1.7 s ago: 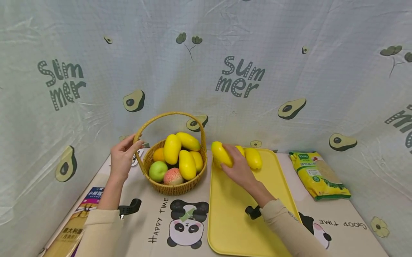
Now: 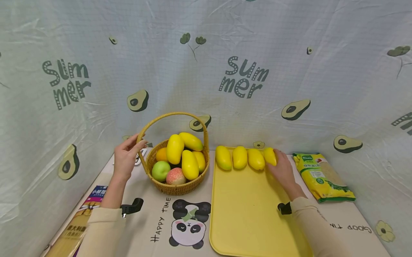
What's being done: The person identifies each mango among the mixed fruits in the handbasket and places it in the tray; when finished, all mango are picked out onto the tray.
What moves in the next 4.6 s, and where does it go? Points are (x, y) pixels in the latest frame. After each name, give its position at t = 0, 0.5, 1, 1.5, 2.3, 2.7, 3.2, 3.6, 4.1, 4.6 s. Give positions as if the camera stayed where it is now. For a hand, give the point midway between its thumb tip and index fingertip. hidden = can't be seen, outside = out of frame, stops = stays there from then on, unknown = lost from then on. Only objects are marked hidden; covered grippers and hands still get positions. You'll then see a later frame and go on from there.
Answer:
right hand: (268, 156) (267, 159) (267, 160) (268, 159) (244, 159) (226, 167) (201, 170) (190, 167) (184, 163) (182, 161)

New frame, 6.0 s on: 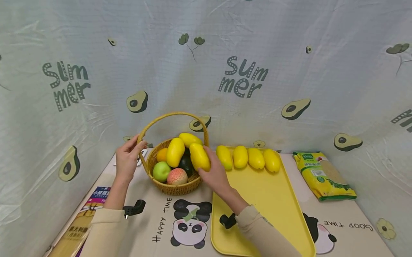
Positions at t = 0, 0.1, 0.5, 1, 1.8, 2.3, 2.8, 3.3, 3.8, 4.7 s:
yellow mango: (200, 158) (202, 158) (209, 162) (217, 167) (226, 178) (223, 180) stops
right hand: (199, 157) (201, 157) (208, 162) (215, 166) (224, 177) (219, 180) (217, 180) (218, 177) (208, 170) (180, 158)

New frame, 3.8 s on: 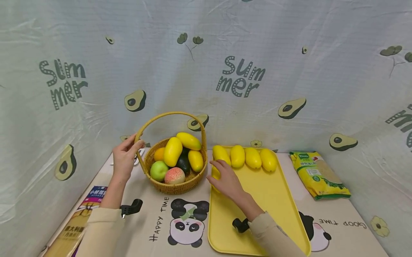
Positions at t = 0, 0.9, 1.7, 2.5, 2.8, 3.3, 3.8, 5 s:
yellow mango: (173, 152) (173, 152) (172, 150) (169, 152) (169, 153) (172, 155) (175, 157) (210, 158)
right hand: (206, 169) (178, 157) (164, 151) (163, 158) (163, 158) (165, 160) (169, 162) (205, 162)

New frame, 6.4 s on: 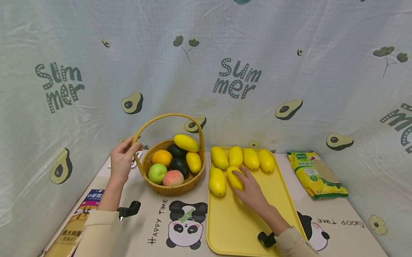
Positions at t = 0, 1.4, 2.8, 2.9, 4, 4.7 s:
yellow mango: (187, 143) (187, 143) (185, 143) (185, 143) (178, 148) (178, 150)
right hand: (230, 180) (218, 165) (185, 148) (185, 147) (177, 150) (176, 153)

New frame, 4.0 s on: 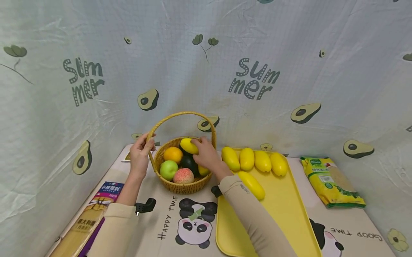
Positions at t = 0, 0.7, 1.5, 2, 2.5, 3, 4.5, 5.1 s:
yellow mango: (191, 146) (190, 148) (191, 148) (193, 152) (202, 154) (216, 157) (264, 173) (266, 182)
right hand: (189, 148) (189, 151) (187, 149) (191, 153) (200, 156) (212, 157) (260, 172) (262, 181)

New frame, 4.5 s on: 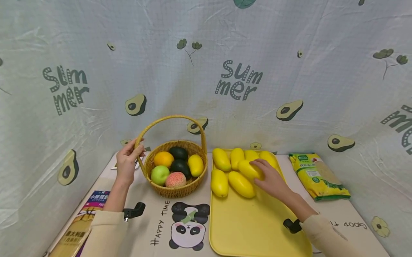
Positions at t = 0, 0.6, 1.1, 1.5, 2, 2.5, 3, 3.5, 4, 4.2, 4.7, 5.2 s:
yellow mango: (251, 171) (254, 179) stops
right hand: (249, 171) (253, 180) (254, 178) (250, 174) (238, 170) (220, 168) (200, 167) (188, 168) stops

